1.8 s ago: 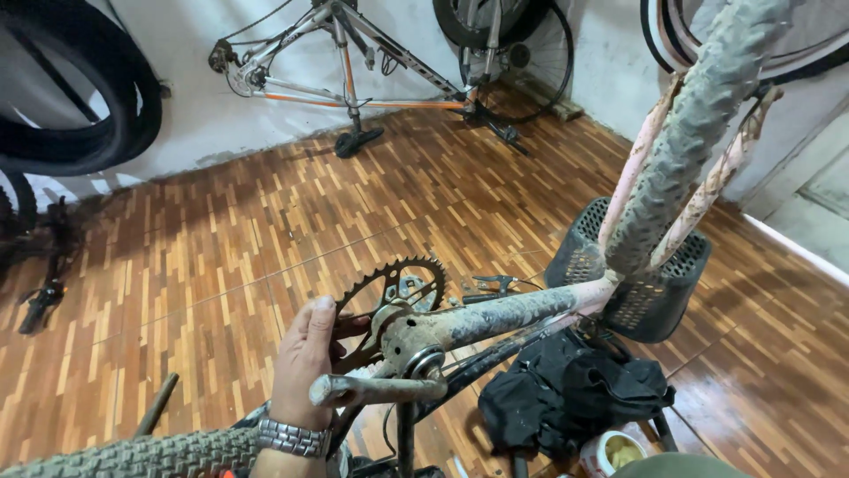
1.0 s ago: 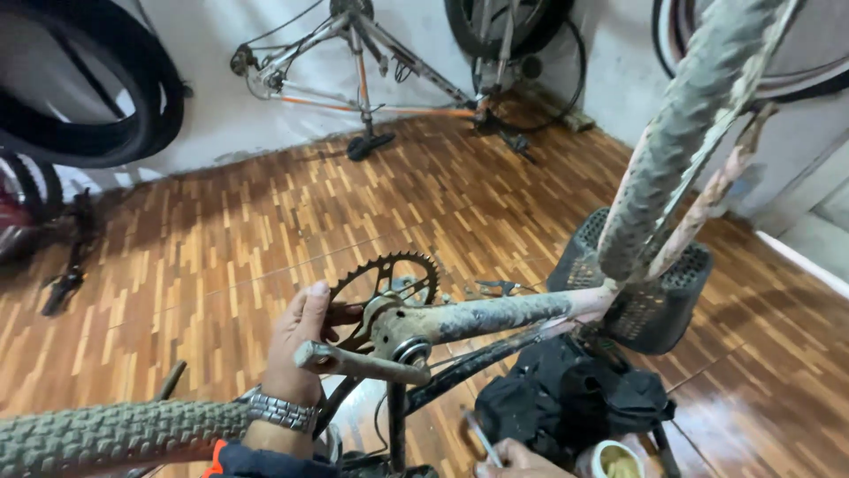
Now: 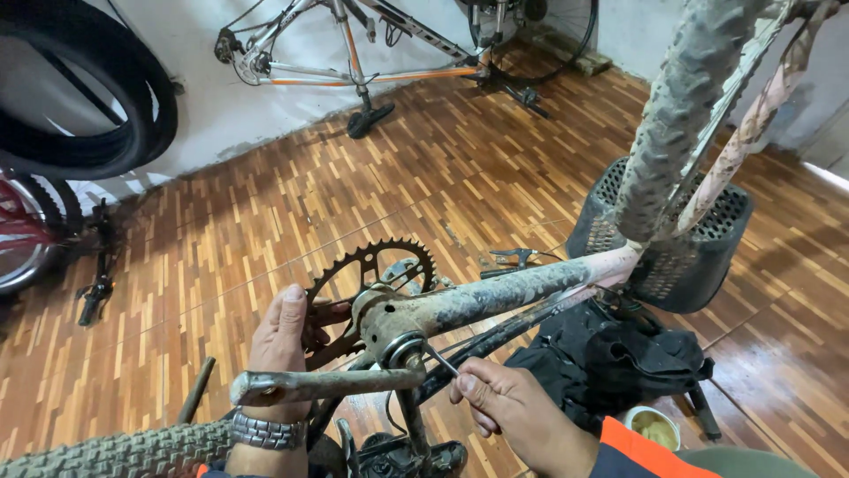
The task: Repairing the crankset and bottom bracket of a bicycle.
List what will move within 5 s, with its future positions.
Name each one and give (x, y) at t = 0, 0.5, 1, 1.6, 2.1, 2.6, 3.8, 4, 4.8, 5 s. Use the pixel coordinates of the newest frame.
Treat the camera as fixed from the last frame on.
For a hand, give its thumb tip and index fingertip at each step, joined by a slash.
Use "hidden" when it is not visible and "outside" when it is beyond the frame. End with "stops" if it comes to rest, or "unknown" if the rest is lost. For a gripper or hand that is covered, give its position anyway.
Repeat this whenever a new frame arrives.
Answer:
screwdriver with red and black handle: (467, 382) (466, 385) (464, 371) (484, 390) (451, 447) (434, 448) (454, 462) (447, 469) (455, 460) (485, 420)
bicycle crankset with toothed chainring and crank arm: (369, 301) (368, 299) (367, 299) (366, 299) (336, 316) (322, 328) (346, 309) stops
left hand: (294, 292)/(318, 294) (292, 290)/(316, 297) (294, 289)/(312, 300) (301, 290)/(320, 298) (286, 298)/(311, 316) (272, 308)/(304, 325) (293, 295)/(315, 312) stops
right hand: (464, 377)/(459, 405) (458, 377)/(462, 406) (458, 370)/(466, 394) (487, 382)/(486, 414) (448, 396)/(435, 416) (429, 404)/(424, 415) (436, 397)/(422, 421) (428, 395)/(406, 408) (422, 404)/(397, 383) (464, 393)/(459, 380)

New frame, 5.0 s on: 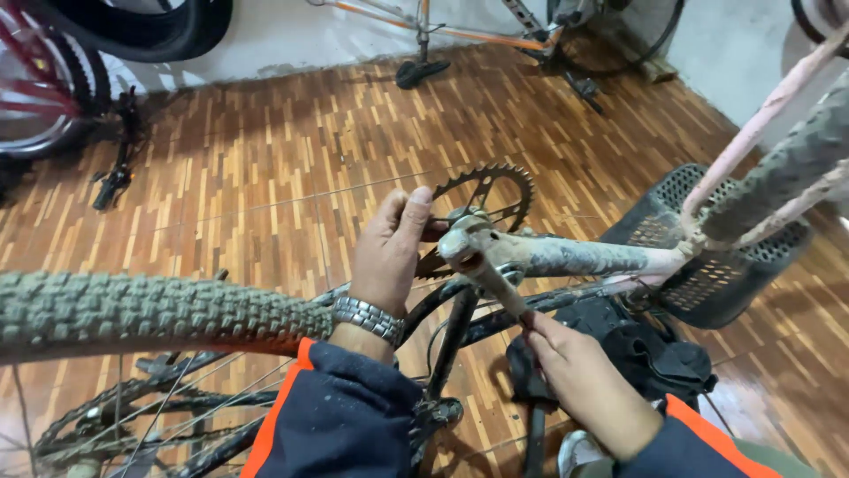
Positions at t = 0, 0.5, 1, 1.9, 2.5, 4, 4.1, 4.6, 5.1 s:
screwdriver with red and black handle: (554, 365) (511, 367) (501, 336) (497, 350) (470, 369) (522, 371) (520, 356) (554, 385) (538, 360)
right hand: (539, 335)/(529, 324) (515, 341)/(502, 366) (504, 321)/(503, 343) (505, 324)/(490, 343) (495, 330)/(470, 329) (533, 372)/(527, 372) (538, 368)/(533, 367) (542, 314)/(533, 331) (531, 310)/(526, 334)

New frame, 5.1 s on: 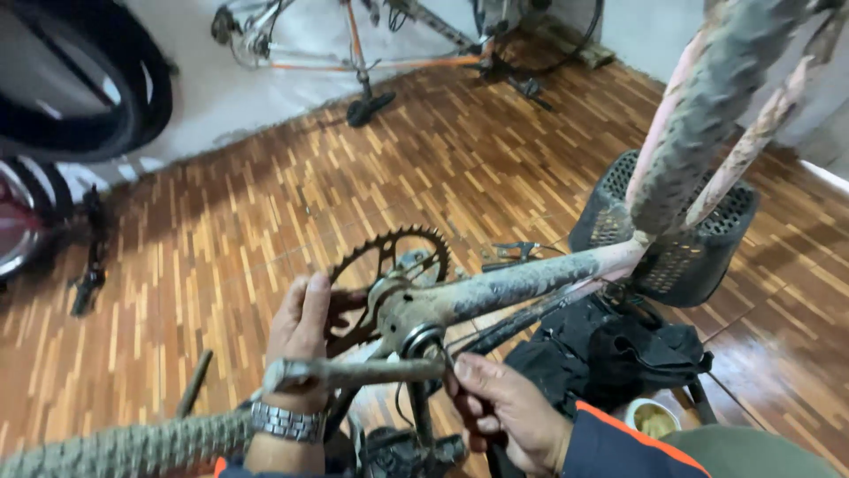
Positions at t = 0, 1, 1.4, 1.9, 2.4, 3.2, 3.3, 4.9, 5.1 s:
screwdriver with red and black handle: (478, 418) (502, 410) (479, 371) (457, 447) (426, 464) (441, 447) (438, 451) hidden (575, 431)
bicycle crankset with toothed chainring and crank arm: (385, 288) (386, 287) (379, 288) (381, 289) (333, 318) (316, 330) (315, 330) (380, 293) (380, 293)
left hand: (318, 285)/(337, 289) (314, 279)/(332, 297) (315, 285)/(327, 301) (320, 284)/(338, 292) (286, 304)/(317, 315) (259, 328)/(313, 303) (259, 328)/(312, 305) (318, 290)/(337, 309) (319, 286)/(335, 305)
right hand: (463, 366)/(462, 393) (465, 352)/(464, 376) (460, 355)/(452, 358) (442, 403)/(429, 425) (434, 382)/(424, 377) (431, 371)/(432, 361) (429, 372)/(428, 364) unknown

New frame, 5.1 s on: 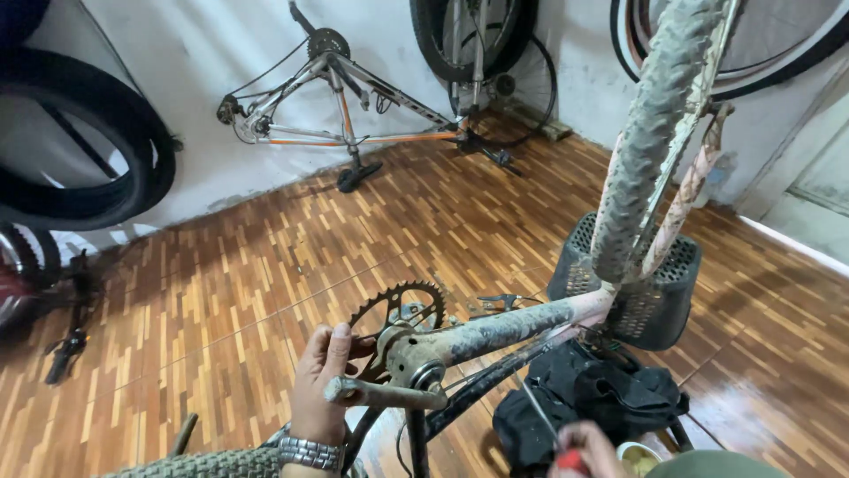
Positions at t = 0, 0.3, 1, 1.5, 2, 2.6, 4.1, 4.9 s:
screwdriver with red and black handle: (564, 451) (503, 332) (520, 399) (518, 397) (519, 379) (520, 449) (484, 472) (470, 458)
left hand: (341, 328)/(354, 345) (342, 330)/(356, 340) (338, 325)/(364, 323) (342, 325)/(363, 321) (344, 320)/(363, 316) (333, 319)/(353, 321) (329, 324)/(343, 321) (330, 326)/(350, 323)
right hand: (561, 454)/(558, 424) (507, 361)/(495, 339) (528, 405)/(515, 399) (524, 403)/(512, 397) (527, 398)/(528, 385) (520, 433)/(506, 438) (499, 451)/(475, 459) (484, 457)/(470, 464)

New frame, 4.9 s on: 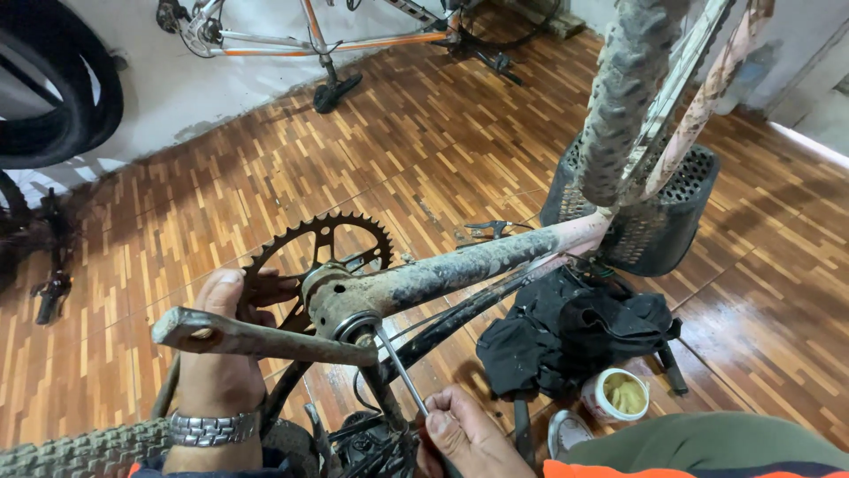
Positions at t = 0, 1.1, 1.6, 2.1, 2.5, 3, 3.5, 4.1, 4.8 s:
screwdriver with red and black handle: (424, 412) (502, 441) (416, 421) (385, 429) (393, 432) (393, 437) (422, 429) (458, 386) (445, 429)
bicycle crankset with toothed chainring and crank arm: (320, 276) (303, 285) (277, 296) (277, 296) (278, 297) (273, 300) (280, 299) (289, 300) (270, 295)
left hand: (231, 276)/(262, 271) (238, 280)/(265, 266) (218, 289)/(258, 285) (217, 288)/(259, 279) (218, 290)/(259, 282) (210, 292)/(256, 282) (217, 291)/(261, 285) (225, 294)/(262, 279) (206, 286)/(249, 277)
right hand: (438, 414)/(428, 415) (525, 456)/(501, 428) (427, 445)/(412, 408) (395, 440)/(375, 394) (396, 453)/(386, 407) (398, 452)/(386, 411) (417, 444)/(405, 392) (464, 423)/(462, 399) (463, 421)/(433, 436)

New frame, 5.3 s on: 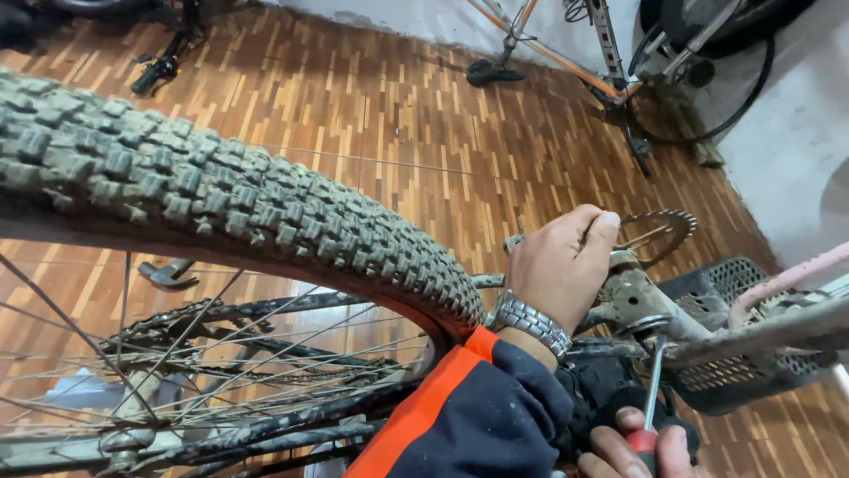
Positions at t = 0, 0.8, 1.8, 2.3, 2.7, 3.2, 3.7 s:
screwdriver with red and black handle: (638, 445) (645, 434) (647, 425) (649, 419) (647, 404) (650, 416) (647, 447)
left hand: (612, 217)/(611, 238) (605, 221)/(608, 236) (598, 224)/(600, 235) (608, 212)/(607, 229) (604, 212)/(605, 231) (601, 212)/(602, 224) (594, 213)/(592, 218)

